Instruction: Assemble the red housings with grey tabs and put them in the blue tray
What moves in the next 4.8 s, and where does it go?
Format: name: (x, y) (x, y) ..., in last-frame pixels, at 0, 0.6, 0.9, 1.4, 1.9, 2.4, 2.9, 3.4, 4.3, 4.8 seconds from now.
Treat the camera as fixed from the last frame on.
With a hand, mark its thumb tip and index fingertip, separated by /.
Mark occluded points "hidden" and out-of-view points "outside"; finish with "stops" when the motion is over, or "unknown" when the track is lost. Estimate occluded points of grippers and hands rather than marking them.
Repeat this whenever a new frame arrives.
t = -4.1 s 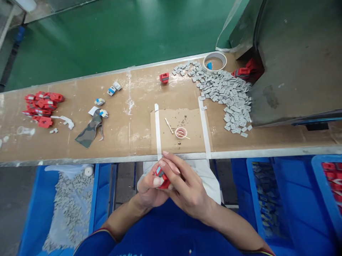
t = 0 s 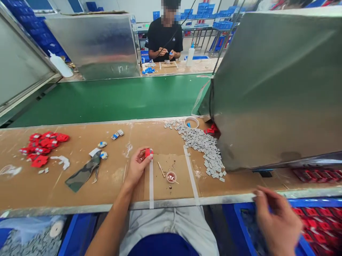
red plastic housing: (149, 153) (154, 182) (153, 181) (161, 189) (162, 190) (164, 190) (162, 189) (162, 190) (154, 165) (162, 163)
thin glue applicator stick: (173, 181) (173, 178) (174, 173) (179, 180) (169, 185) (171, 184) (174, 178) stops
small grey tab: hidden hidden hidden hidden hidden hidden hidden (186, 145) (182, 153) (168, 157)
left hand: (152, 156)/(150, 149) (149, 179)/(154, 173) (153, 185)/(155, 176) (164, 192)/(162, 186) (165, 192)/(165, 187) (165, 192)/(165, 187) (165, 192)/(165, 186) (164, 194)/(164, 188) (152, 168)/(155, 157) (163, 164)/(162, 155)
right hand: (255, 193)/(257, 188) (175, 181)/(169, 180) (177, 172)/(174, 173) (186, 177)/(186, 181) (171, 185)/(171, 190) (176, 184)/(175, 187) (188, 168)/(184, 164) (188, 148)/(185, 151) (181, 153)/(178, 156) (168, 153)/(168, 161)

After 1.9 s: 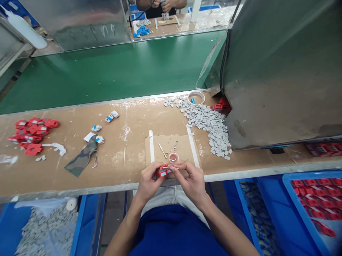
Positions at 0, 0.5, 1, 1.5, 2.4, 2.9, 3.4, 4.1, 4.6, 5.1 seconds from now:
red plastic housing: (164, 171) (165, 171) (164, 170) (163, 171) (153, 148) (162, 146) (160, 145) (162, 153) (150, 156) (143, 165)
thin glue applicator stick: (170, 167) (173, 167) (176, 160) (176, 160) (176, 160) (176, 160) (176, 160) hidden hidden hidden
small grey tab: hidden hidden hidden (188, 124) (185, 133) (169, 139) (169, 140) (169, 149) (158, 151) (153, 161)
left hand: (166, 173)/(167, 167) (167, 173)/(167, 168) (166, 173)/(166, 167) (165, 175)/(166, 169) (151, 152)/(154, 140) (164, 147)/(162, 136) (161, 146)/(162, 137) (164, 154)/(167, 141) (151, 158)/(156, 142) (146, 167)/(153, 149)
right hand: (173, 167)/(173, 172) (178, 166)/(178, 169) (191, 149)/(187, 145) (190, 127)/(187, 130) (185, 133)/(181, 136) (169, 134)/(169, 144) (171, 135)/(172, 151) (176, 146)/(175, 158) (163, 147)/(162, 160) (160, 156)/(160, 169)

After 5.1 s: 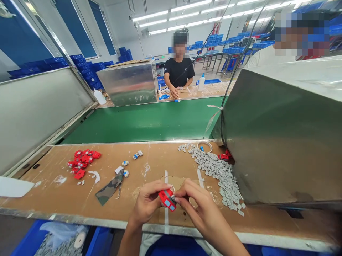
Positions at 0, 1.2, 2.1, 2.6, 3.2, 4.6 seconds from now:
red plastic housing: (167, 199) (187, 203) (188, 205) (187, 205) (190, 202) (186, 212)
small grey tab: (173, 198) (193, 202) (191, 201) (190, 205) (195, 203) (188, 211)
left hand: (169, 201)/(173, 189) (187, 202)/(197, 200) (185, 221)/(185, 204) (181, 208)/(183, 207) (186, 210)/(188, 200) (191, 225)/(191, 201)
right hand: (178, 195)/(177, 204) (191, 204)/(194, 210) (191, 213)/(186, 194) (188, 211)/(183, 195) (193, 210)/(191, 196) (193, 219)/(195, 222)

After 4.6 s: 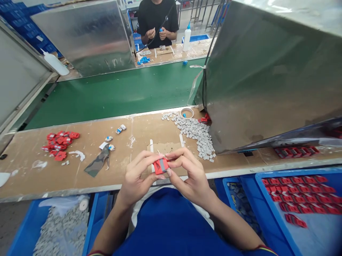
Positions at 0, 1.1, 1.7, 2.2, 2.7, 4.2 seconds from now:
left hand: (166, 174)/(165, 157) (162, 166)/(168, 156) (160, 171)/(171, 160) (157, 173)/(166, 158) (156, 167)/(166, 160) (162, 179)/(163, 170)
right hand: (167, 170)/(168, 172) (162, 173)/(158, 155) (161, 174)/(153, 155) (158, 175)/(147, 159) (158, 170)/(150, 153) (160, 181)/(158, 165)

